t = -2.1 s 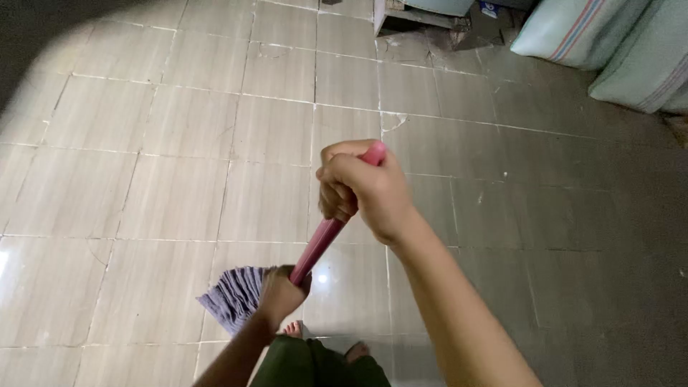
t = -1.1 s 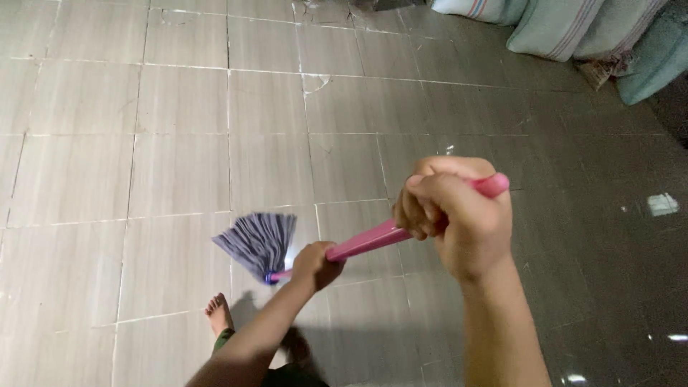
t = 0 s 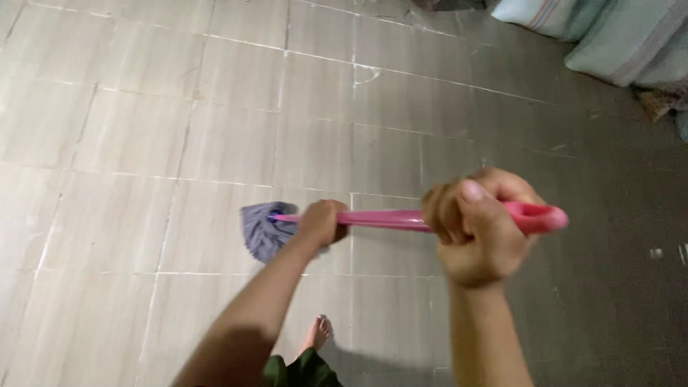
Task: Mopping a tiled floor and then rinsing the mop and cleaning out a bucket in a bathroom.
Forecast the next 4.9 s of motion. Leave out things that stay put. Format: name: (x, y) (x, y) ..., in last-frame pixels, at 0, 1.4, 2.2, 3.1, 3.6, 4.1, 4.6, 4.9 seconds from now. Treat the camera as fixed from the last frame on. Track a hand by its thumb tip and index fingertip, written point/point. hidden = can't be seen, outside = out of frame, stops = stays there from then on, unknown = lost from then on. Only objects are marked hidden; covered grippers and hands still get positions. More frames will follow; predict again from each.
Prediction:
pink-handled string mop: (346, 218) outside outside outside outside outside outside outside
left hand: (344, 224)/(341, 223) (406, 371)/(402, 360) (381, 370)/(372, 368) outside outside outside outside outside
right hand: (472, 189)/(483, 226) outside outside outside outside outside outside outside

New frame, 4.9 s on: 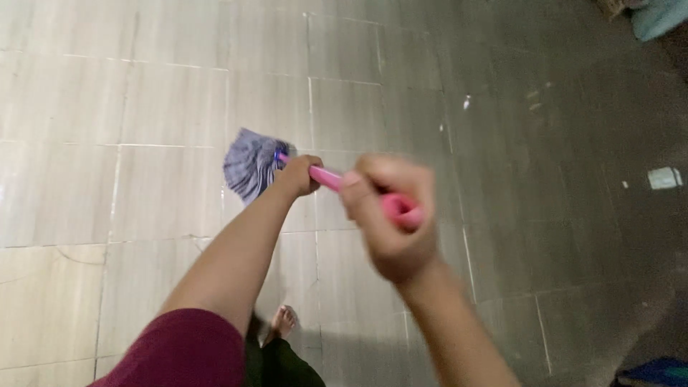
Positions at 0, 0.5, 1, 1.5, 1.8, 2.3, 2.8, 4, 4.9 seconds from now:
pink-handled string mop: (318, 174) (365, 242) (309, 246) (221, 341) (285, 379) outside outside outside outside
left hand: (320, 179)/(319, 174) (369, 244)/(367, 244) (322, 237)/(319, 238) (270, 290)/(266, 291) (326, 323)/(327, 323) (257, 309)/(258, 302) (97, 345)/(94, 358) outside outside
right hand: (355, 181)/(367, 218) (484, 119)/(502, 181) (406, 185)/(423, 239) outside outside outside outside outside unknown

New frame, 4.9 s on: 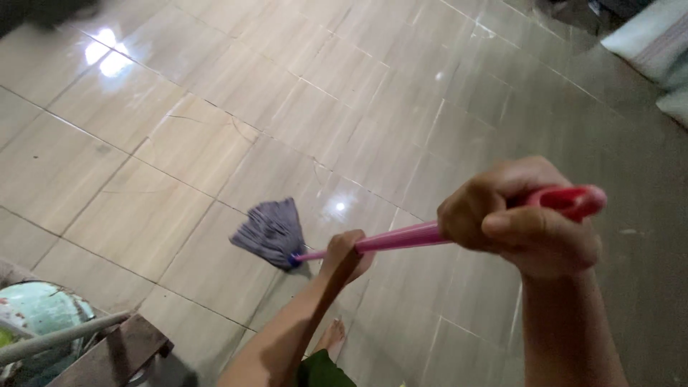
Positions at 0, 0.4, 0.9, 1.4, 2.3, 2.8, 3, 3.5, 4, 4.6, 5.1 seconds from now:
pink-handled string mop: (363, 245) (233, 229) (208, 242) (312, 152) (238, 319) outside outside (406, 328) (489, 250) outside outside
left hand: (364, 240)/(356, 247) (258, 226)/(257, 229) (250, 237)/(238, 245) (317, 163)/(319, 154) (236, 267)/(244, 282) outside outside (366, 271)/(371, 285) (480, 218)/(469, 215) (425, 340)/(427, 355) (424, 384)/outside
right hand: (504, 222)/(526, 232) (236, 226)/(287, 222) (211, 119)/(256, 151) (372, 47)/(407, 67) (310, 386)/(315, 356) outside outside (611, 359)/(620, 347) (585, 281)/(583, 274) outside outside

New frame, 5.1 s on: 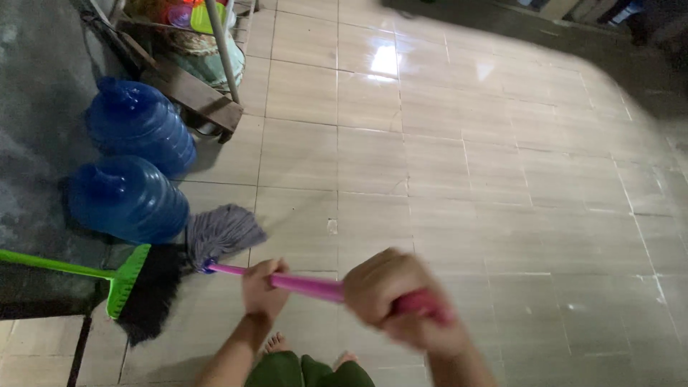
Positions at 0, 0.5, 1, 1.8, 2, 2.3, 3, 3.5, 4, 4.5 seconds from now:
pink-handled string mop: (279, 281) (473, 315) (560, 384) outside outside outside outside outside outside (481, 367)
left hand: (283, 264)/(277, 281) (450, 288)/(443, 303) (526, 351)/(515, 358) outside outside outside outside outside (446, 370)/outside (427, 325)/(418, 323)
right hand: (396, 331)/(396, 324) outside outside outside outside outside outside outside outside outside

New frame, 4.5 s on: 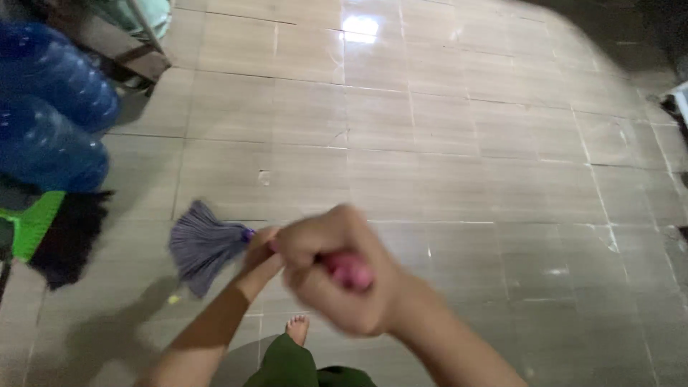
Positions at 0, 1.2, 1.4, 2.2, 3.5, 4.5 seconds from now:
pink-handled string mop: (273, 246) (539, 299) (487, 323) (571, 357) (624, 272) outside
left hand: (291, 241)/(285, 241) (486, 284)/(476, 295) (424, 297)/(414, 309) (502, 316)/(493, 333) (546, 263)/(539, 269) outside
right hand: (309, 284)/(341, 280) outside outside outside outside outside

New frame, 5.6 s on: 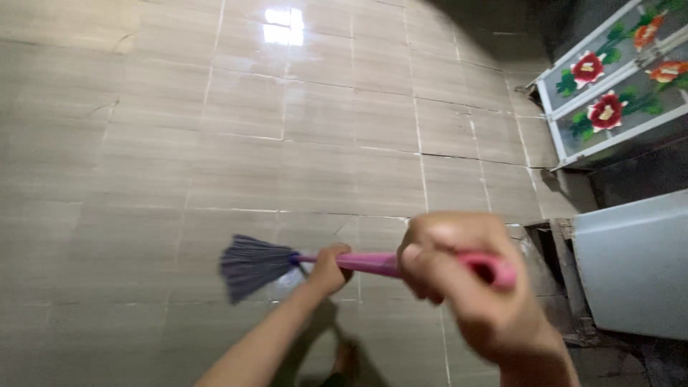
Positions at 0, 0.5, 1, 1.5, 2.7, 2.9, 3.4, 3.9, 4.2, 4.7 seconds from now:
pink-handled string mop: (345, 261) (450, 284) (354, 320) (457, 289) (591, 264) (646, 285) (659, 266) outside outside outside
left hand: (353, 260)/(347, 263) (446, 278)/(436, 280) (342, 296)/(331, 310) (440, 285)/(434, 290) (549, 262)/(535, 268) (589, 290)/(583, 290) (596, 272)/(591, 270) (647, 339)/(630, 335) outside outside
right hand: (424, 249)/(442, 289) (540, 314)/(571, 330) (465, 373)/(481, 367) (609, 289)/(638, 309) outside outside outside outside outside outside

